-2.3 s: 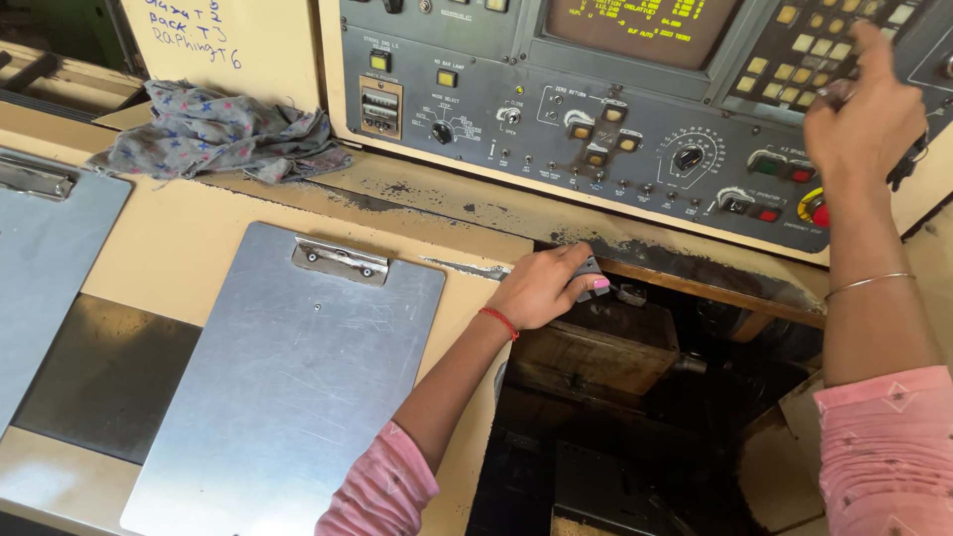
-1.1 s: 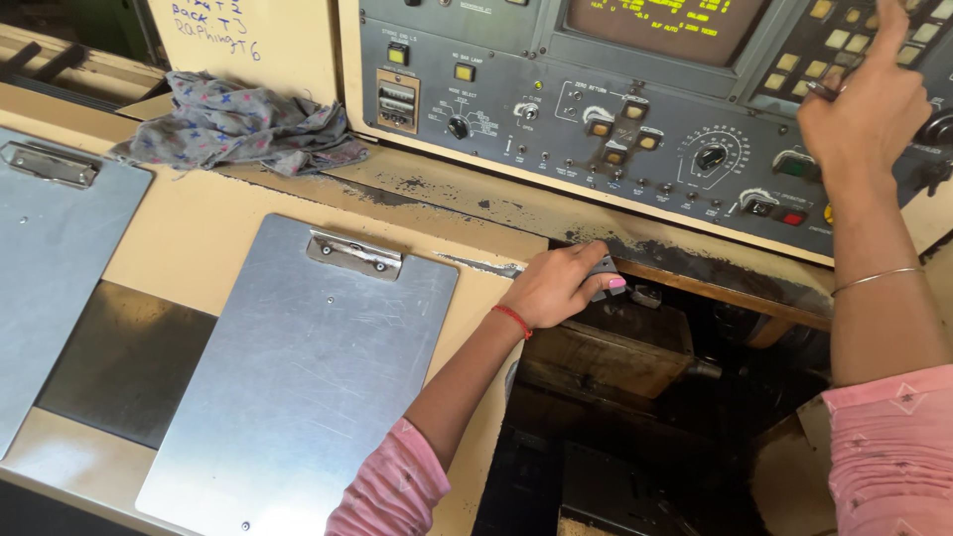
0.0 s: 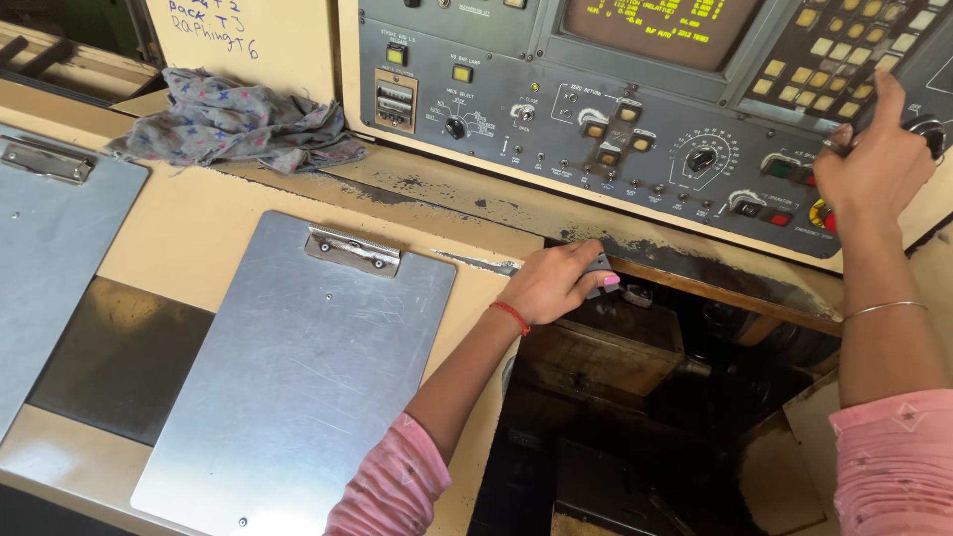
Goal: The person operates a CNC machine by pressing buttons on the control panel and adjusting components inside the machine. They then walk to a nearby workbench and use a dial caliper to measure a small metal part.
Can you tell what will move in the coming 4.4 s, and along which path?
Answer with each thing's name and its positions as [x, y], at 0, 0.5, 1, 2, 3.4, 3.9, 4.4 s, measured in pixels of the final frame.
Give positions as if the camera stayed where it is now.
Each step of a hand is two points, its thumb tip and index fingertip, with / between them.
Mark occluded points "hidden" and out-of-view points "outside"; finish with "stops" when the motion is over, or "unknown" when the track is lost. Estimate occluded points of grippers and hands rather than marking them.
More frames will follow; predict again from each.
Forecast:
grey metal gauge block: [600, 274] [604, 269] [605, 268] outside outside outside outside
small machined metal pin: [837, 144] [822, 160] [837, 155] outside outside outside hidden
beige sliding machine cover with clipboards: [220, 339] [220, 339] [220, 339] [220, 339] [220, 339] [220, 339] [232, 376]
left hand: [601, 277]/[594, 256] [610, 272]/[599, 252] [609, 271]/[601, 251] outside outside outside outside
right hand: [853, 145]/[882, 91] [833, 154]/[873, 96] [829, 166]/[868, 112] outside outside outside outside

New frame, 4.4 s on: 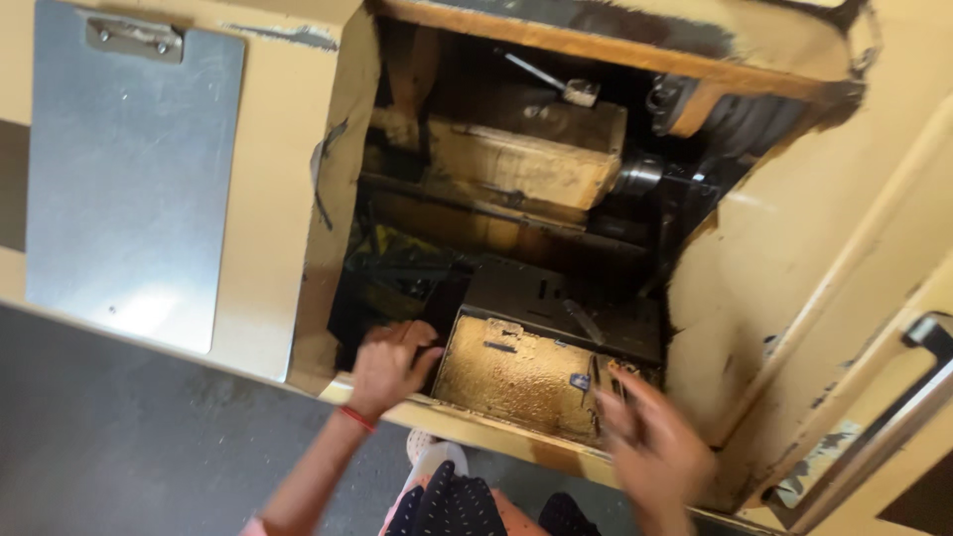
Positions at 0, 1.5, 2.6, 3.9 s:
beige sliding machine cover with clipboards: [149, 194] [380, 245] [417, 254] [405, 239]
left hand: [439, 352]/[427, 339] outside/[671, 505] outside [571, 61]/[547, 33]
right hand: [620, 416]/[640, 383] outside outside outside/[949, 241]

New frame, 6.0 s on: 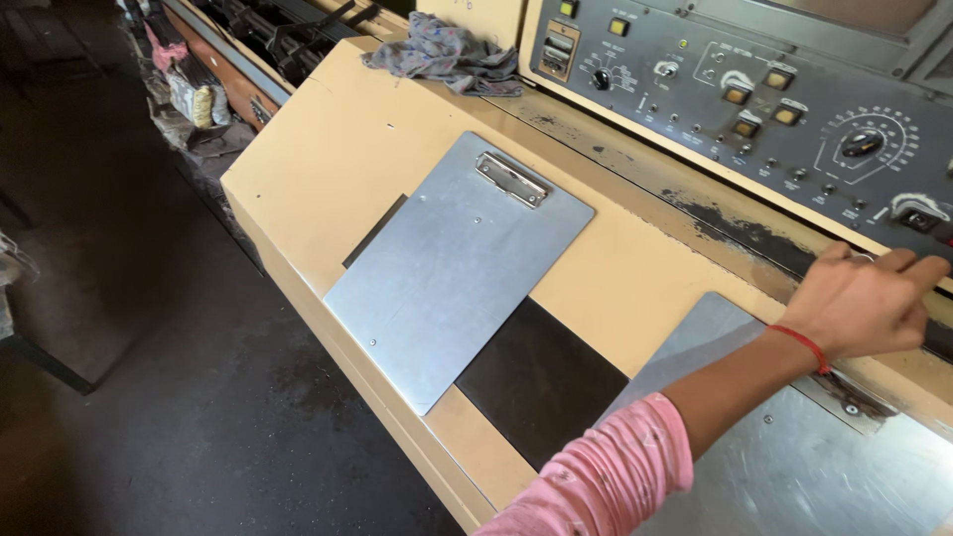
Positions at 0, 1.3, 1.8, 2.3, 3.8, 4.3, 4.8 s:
left hand: [914, 301]/[925, 276] [922, 305]/[938, 275] [896, 329]/[899, 323] [877, 327]/[879, 326] [837, 310]/[839, 312] stops

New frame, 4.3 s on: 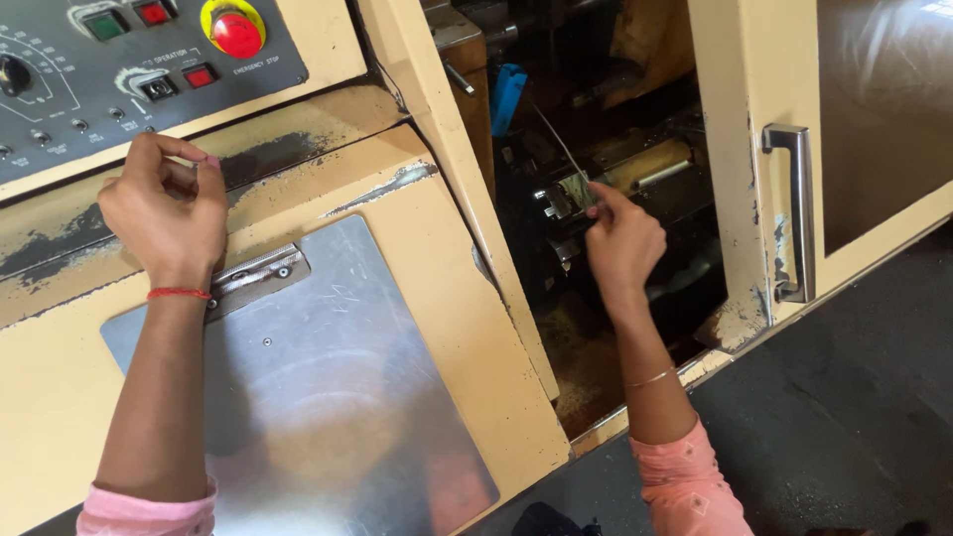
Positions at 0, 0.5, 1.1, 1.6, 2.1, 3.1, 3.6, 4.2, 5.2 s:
small machined metal pin: hidden hidden hidden hidden hidden hidden hidden [664, 216] [464, 352]
thin rod with blue scoop: [549, 131] [558, 135] [647, 204] [662, 218] [620, 262] hidden hidden hidden hidden
beige sliding machine cover with clipboards: [265, 395] [265, 395] [265, 395] [265, 395] [265, 395] [265, 395] [265, 395] [234, 412] outside
left hand: [198, 170]/[198, 172] [200, 170]/[198, 171] [207, 168]/[205, 171] [208, 172]/[207, 171] [214, 170]/[212, 173] [226, 165]/[220, 164] [219, 172]/[215, 166] [571, 495]/[536, 414] [343, 487]/[341, 506]
right hand: [608, 209]/[597, 181] [621, 213]/[607, 185] [694, 287]/[688, 276] [689, 326]/[682, 310] [679, 311]/[664, 307] [500, 97]/[516, 99] [677, 226]/[677, 227] [661, 233]/[667, 226] [473, 364]/[465, 357]

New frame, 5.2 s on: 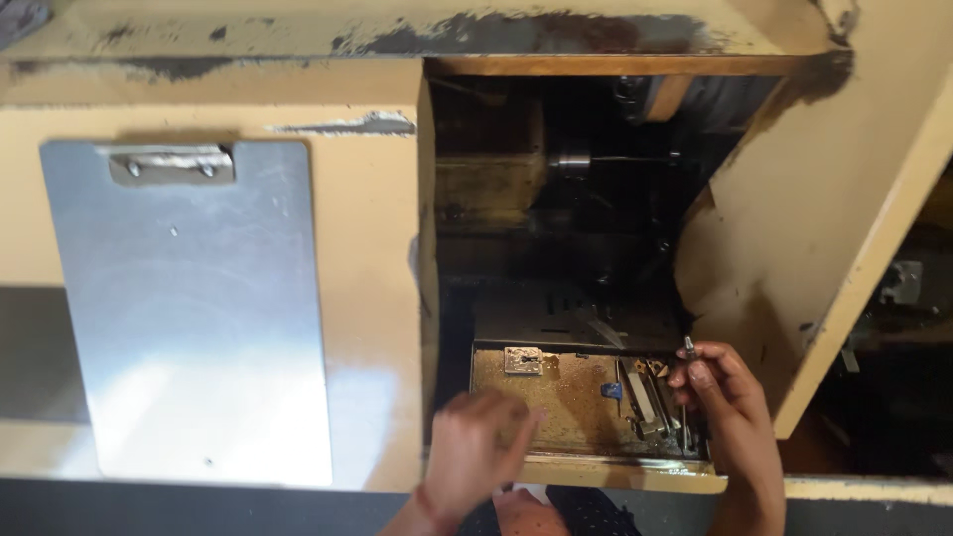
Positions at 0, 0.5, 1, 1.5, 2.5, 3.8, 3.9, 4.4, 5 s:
grey metal gauge block: [523, 360] [528, 352] [554, 343] [583, 367] [588, 388] [556, 356] [558, 358] [579, 372] [586, 389]
small machined metal pin: [688, 350] [638, 330] [611, 346] [603, 367] [609, 390] [600, 358] [611, 360] [589, 380] [597, 394]
beige sliding machine cover with clipboards: [186, 290] [151, 322] stops
left hand: [534, 416]/[518, 427] [550, 352]/[499, 343] [544, 323]/[549, 340] [575, 341]/[578, 355] [584, 362]/[588, 363] [555, 294]/[550, 338] [558, 293]/[553, 340] [591, 311]/[576, 357] [597, 325]/[583, 378]
right hand: [693, 368]/[685, 355] [646, 341]/[634, 342] [617, 343]/[613, 350] [610, 366]/[601, 370] [605, 379]/[601, 380] [595, 367]/[592, 358] [596, 363]/[596, 364] [586, 378]/[583, 395] [593, 400]/[593, 406]

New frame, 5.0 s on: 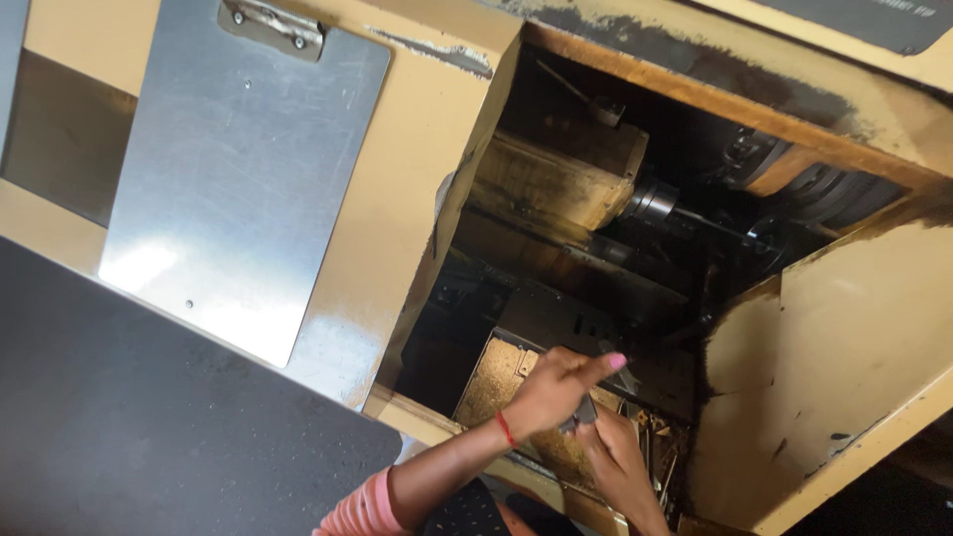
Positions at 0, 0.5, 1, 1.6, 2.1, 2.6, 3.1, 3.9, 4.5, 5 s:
grey metal gauge block: [581, 411] [547, 394] [538, 368] [544, 361] [592, 400] [600, 410] [517, 391] [529, 363] [586, 404] [605, 417]
small machined metal pin: [584, 424] [647, 420] [661, 396] [609, 400] [600, 421] [610, 426] [681, 426] [630, 394] [605, 409] [617, 426]
left hand: [614, 358]/[580, 402] [557, 343]/[546, 383] [560, 379]/[514, 385] [562, 359]/[535, 350] [607, 378]/[592, 398] [608, 382]/[596, 397] [525, 369]/[507, 370] [537, 386]/[509, 351] [596, 368]/[588, 397] [612, 386]/[615, 409]
right hand: [579, 428]/[574, 435] [633, 416]/[628, 449] [663, 394]/[659, 392] [608, 409]/[600, 390] [609, 408]/[587, 423] [616, 428]/[595, 425] [645, 403]/[669, 445] [633, 406]/[625, 397] [619, 418]/[607, 418] [622, 430]/[601, 440]

